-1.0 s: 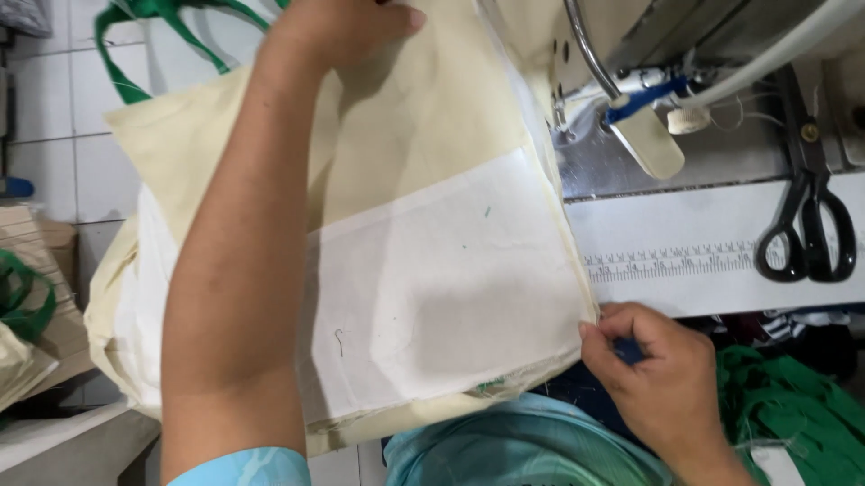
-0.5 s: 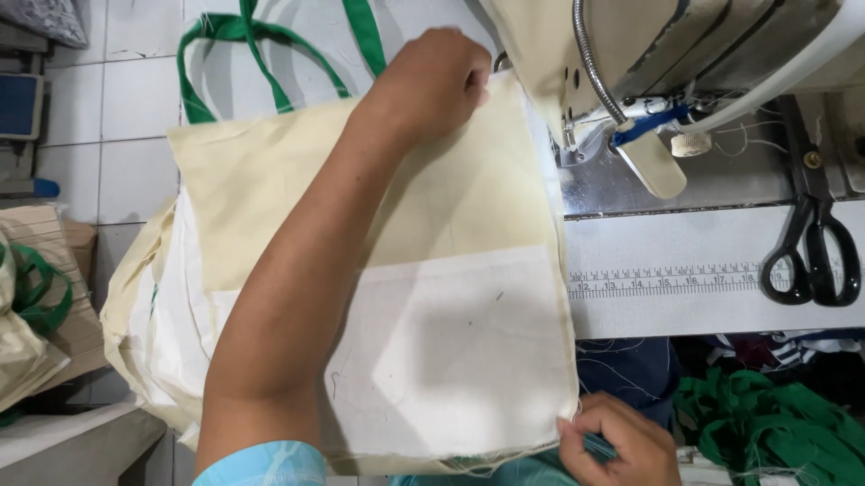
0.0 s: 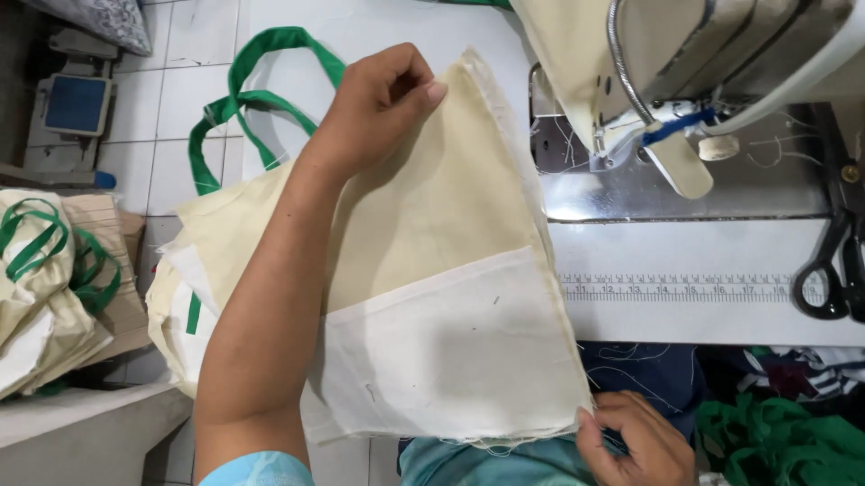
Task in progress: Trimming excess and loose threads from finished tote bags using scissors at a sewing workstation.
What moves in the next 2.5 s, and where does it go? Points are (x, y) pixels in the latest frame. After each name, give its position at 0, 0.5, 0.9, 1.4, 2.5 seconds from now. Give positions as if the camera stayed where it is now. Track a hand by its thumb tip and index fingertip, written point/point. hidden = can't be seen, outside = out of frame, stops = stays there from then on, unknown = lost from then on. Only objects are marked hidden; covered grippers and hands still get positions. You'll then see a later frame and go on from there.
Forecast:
cream and white tote bag with green handles: (399, 263) (389, 270) (382, 273) (424, 293) (420, 287)
left hand: (439, 87)/(420, 102) (439, 78)/(420, 97) (492, 123)/(508, 86) (545, 166)/(549, 167) (549, 166)/(541, 177)
right hand: (582, 407)/(588, 427) (595, 410)/(602, 426) (511, 421)/(519, 409) (582, 204)/(591, 189) (577, 183)/(583, 202)

